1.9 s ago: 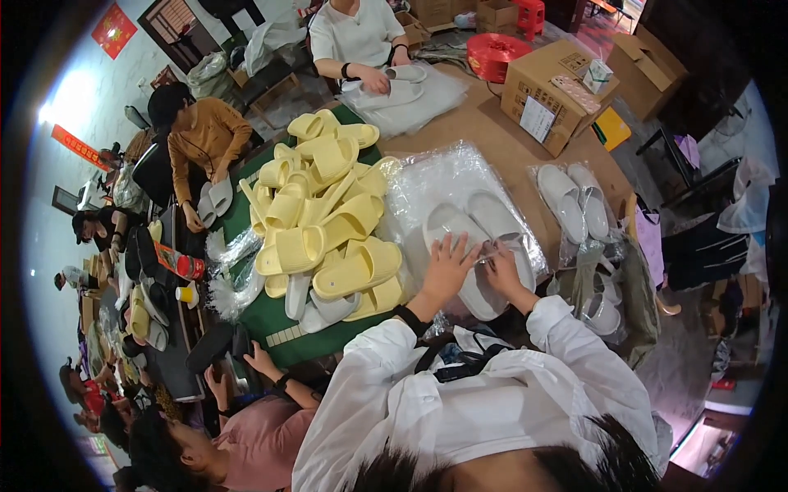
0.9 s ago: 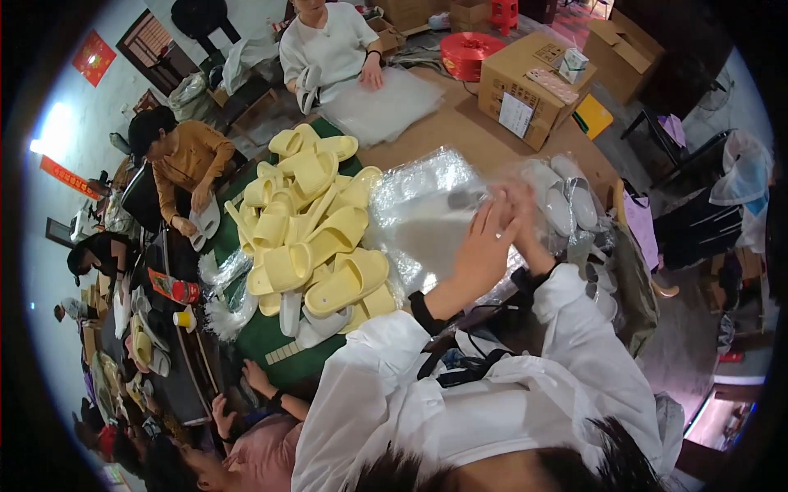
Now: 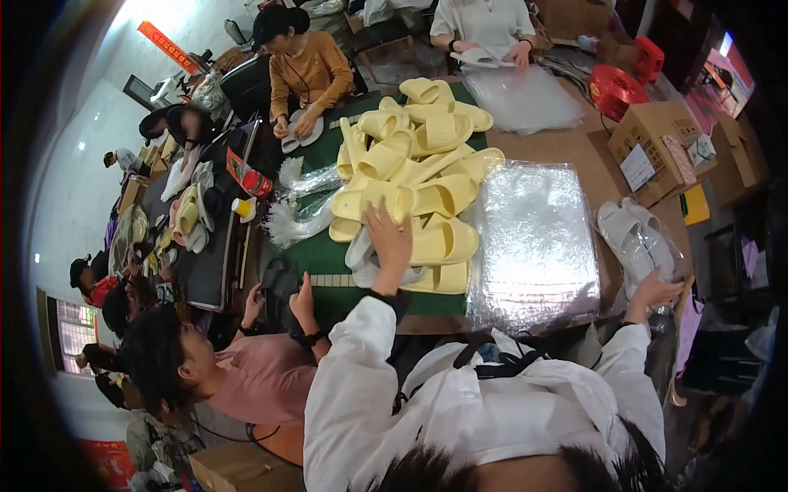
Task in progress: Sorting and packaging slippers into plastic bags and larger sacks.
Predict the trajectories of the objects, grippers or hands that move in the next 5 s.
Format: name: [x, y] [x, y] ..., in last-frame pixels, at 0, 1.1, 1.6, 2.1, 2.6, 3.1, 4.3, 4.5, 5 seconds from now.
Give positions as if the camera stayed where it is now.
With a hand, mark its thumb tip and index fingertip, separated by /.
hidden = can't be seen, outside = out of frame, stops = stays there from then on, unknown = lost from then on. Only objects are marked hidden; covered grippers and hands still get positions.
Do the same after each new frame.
pair of yellow slippers: [372, 202] [394, 173] [471, 138] [546, 251] [538, 249] [541, 249] [548, 325] [548, 323] [561, 329]
clear plastic bag: [534, 244] [534, 244] [534, 244] [534, 244] [534, 244] [534, 244] [554, 239] [553, 238] [546, 238]
left hand: [409, 217]/[385, 198] [393, 163]/[397, 161] [465, 147]/[475, 139] [547, 252]/[540, 236] [495, 300]/[504, 285] [488, 310]/[504, 298] [511, 267]/[509, 264] [508, 267]/[505, 265] [499, 294]/[502, 275]
right hand: [661, 268]/[680, 279] [557, 315]/[568, 297] [547, 300]/[561, 280] [553, 281]/[567, 268] [557, 261]/[570, 250] [529, 260]/[536, 249] [561, 334]/[553, 325] [562, 333]/[553, 323] [574, 341]/[567, 328]

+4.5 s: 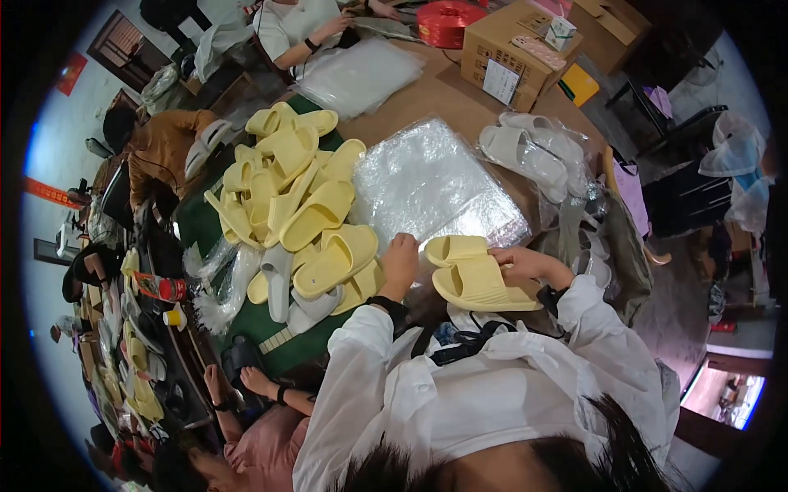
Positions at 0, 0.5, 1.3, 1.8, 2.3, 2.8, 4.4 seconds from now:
pair of yellow slippers: [478, 276] [495, 273] [470, 234] [456, 202] [437, 197] [437, 183] [578, 245]
pair of yellow slippers: [330, 244] [330, 244] [330, 244] [330, 244] [330, 244] [330, 244] [329, 222]
clear plastic bag: [436, 197] [433, 198] [416, 206] [413, 189] [410, 194] [408, 211] [570, 260]
left hand: [414, 243]/[411, 243] [424, 270]/[417, 251] [456, 271]/[459, 235] [460, 276]/[478, 246] [426, 243]/[407, 220] [434, 275]/[434, 250] [337, 218]/[338, 209]
right hand: [499, 276]/[486, 271] [516, 275]/[502, 268] [484, 250]/[476, 235] [462, 229]/[464, 212] [449, 213]/[450, 194] [440, 177]/[444, 171] [580, 269]/[590, 253]

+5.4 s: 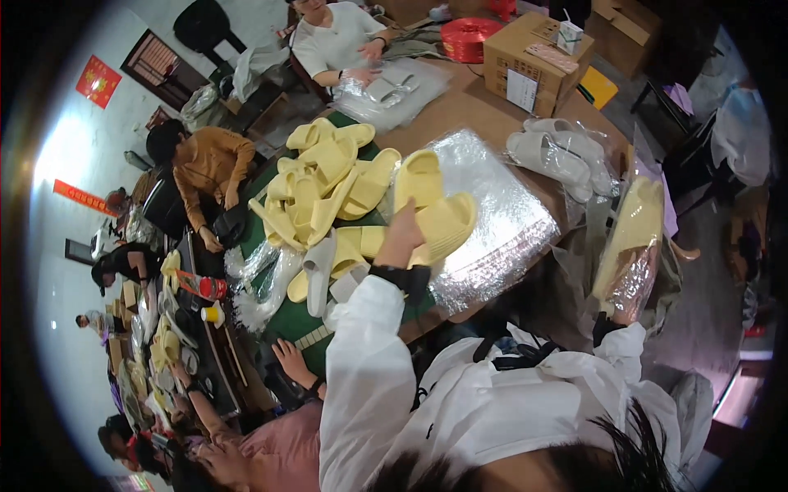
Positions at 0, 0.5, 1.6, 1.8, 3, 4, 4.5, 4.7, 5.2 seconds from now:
pair of yellow slippers: [632, 236] [624, 225] [454, 217] [459, 213] [623, 277] [628, 269] [628, 269] hidden hidden
pair of yellow slippers: [431, 209] [458, 213] stops
clear plastic bag: [630, 244] [615, 233] [453, 218] [462, 215] [622, 279] [622, 271] [622, 271] hidden hidden
green woven sack: [597, 277] [597, 277] [597, 277] [597, 277] [639, 277] [649, 287] [638, 260] [606, 263] hidden
left hand: [412, 196]/[429, 196] [571, 238]/[573, 213] [472, 246]/[474, 245] [472, 261]/[480, 251] [578, 293]/[570, 302] [574, 272]/[572, 281] [567, 302]/[577, 295] [571, 305]/[581, 290] [587, 274]/[584, 271]
right hand: [637, 242]/[645, 229] [634, 250]/[641, 237] [491, 254]/[483, 234] [499, 282]/[512, 219] [616, 290]/[618, 284] [597, 341]/[600, 334] [608, 239]/[616, 228] [589, 167]/[597, 175] [594, 176]/[598, 185]

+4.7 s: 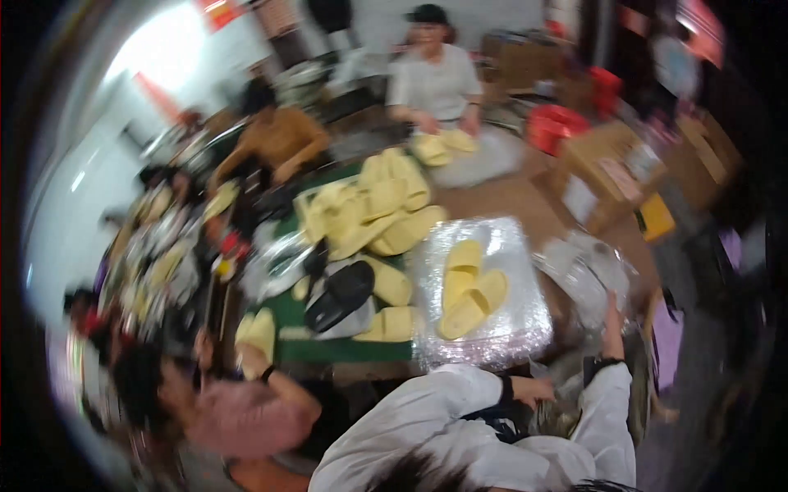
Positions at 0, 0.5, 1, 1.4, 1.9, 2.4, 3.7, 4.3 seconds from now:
pair of grey slippers: [585, 273] [585, 273] [585, 273] [585, 273] [585, 273] [585, 273] [598, 268] [639, 373]
clear plastic bag: [590, 280] [590, 280] [590, 280] [590, 280] [590, 280] [590, 280] [602, 275] [638, 390]
left hand: [531, 409]/[546, 400] [558, 387]/[557, 384] [549, 384]/[561, 384] [526, 382]/[537, 382] [522, 387]/[541, 376] [532, 380]/[554, 357] [536, 395]/[544, 388] [555, 371]/[556, 375]
right hand: [603, 291]/[608, 299] [608, 299]/[608, 308] [594, 317]/[592, 312] [555, 303]/[553, 299] [539, 297]/[534, 296] [556, 295]/[546, 295] [607, 288]/[609, 274] [632, 430]/[630, 424]

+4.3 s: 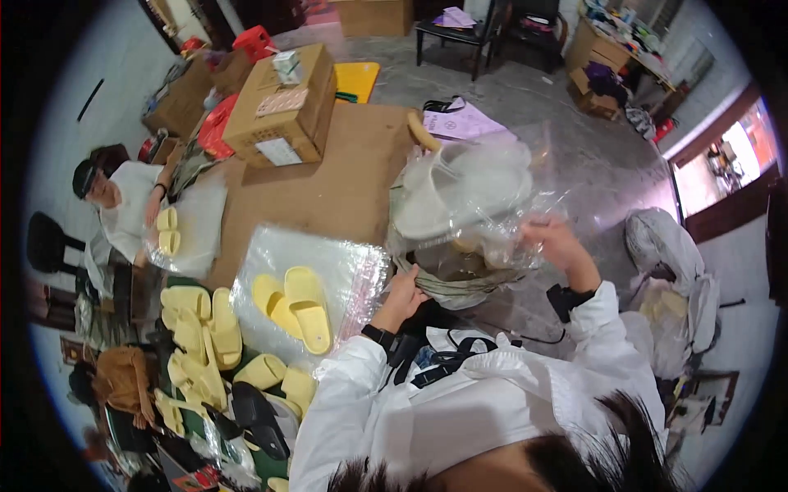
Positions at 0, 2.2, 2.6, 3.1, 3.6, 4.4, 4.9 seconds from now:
pair of grey slippers: [465, 191] [437, 231] stops
pair of yellow slippers: [293, 307] [293, 307] [293, 307] [300, 297] [294, 288] [344, 304] [360, 319]
clear plastic bag: [480, 203] [437, 231] stops
clear plastic bag: [308, 295] [308, 295] [308, 295] [308, 295] [308, 295] [298, 290] [290, 294]
green woven sack: [456, 264] [445, 239] stops
left hand: [418, 265]/[425, 264] [371, 310]/[372, 296] [351, 341]/[349, 337] [359, 345]/[350, 331] [359, 345]/[352, 332] [344, 329]/[330, 319] [311, 331]/[303, 317]
right hand: [529, 223]/[521, 221] [554, 284]/[562, 278] [367, 314]/[363, 309] [295, 296]/[297, 277] [299, 306]/[292, 294] [355, 286]/[346, 289] [372, 309]/[367, 311]

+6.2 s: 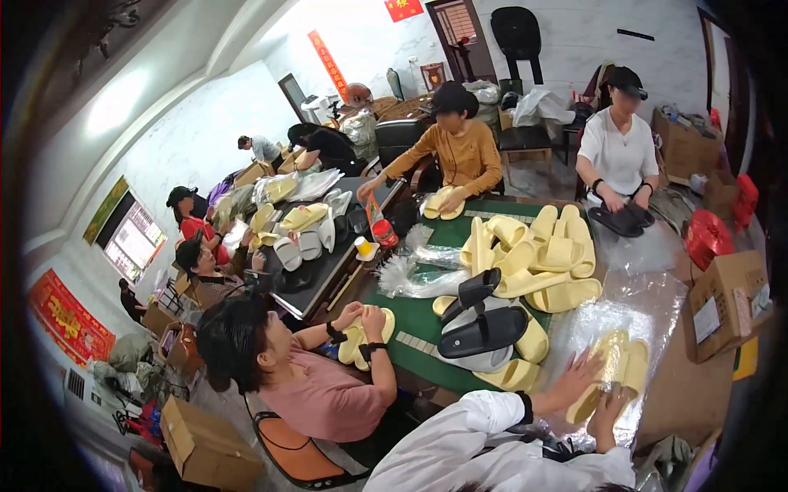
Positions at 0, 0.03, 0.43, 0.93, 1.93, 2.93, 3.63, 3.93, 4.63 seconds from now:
pair of yellow slippers: [609, 373] [609, 373] [623, 362] [618, 355] [603, 352] [686, 365] [685, 396] stops
clear plastic bag: [616, 351] [618, 351] [620, 347] [620, 345] [603, 352] [689, 367] [683, 406] stops
yellow slipper: hidden hidden hidden hidden hidden hidden [504, 286] [504, 286] [527, 328]
left hand: [590, 385]/[606, 372] [590, 383]/[605, 368] [596, 398]/[614, 387] [591, 392]/[598, 356] [586, 374]/[595, 355] [569, 406]/[575, 404] [556, 397]/[560, 394] [533, 369]/[536, 352] [518, 379]/[523, 370]
right hand: [604, 399]/[616, 385] [604, 397]/[616, 383] [620, 380]/[622, 371] [620, 366]/[630, 360] [593, 393]/[621, 351] [709, 383]/[716, 369] [630, 389]/[632, 380] [577, 390]/[582, 368] [547, 343]/[549, 338]

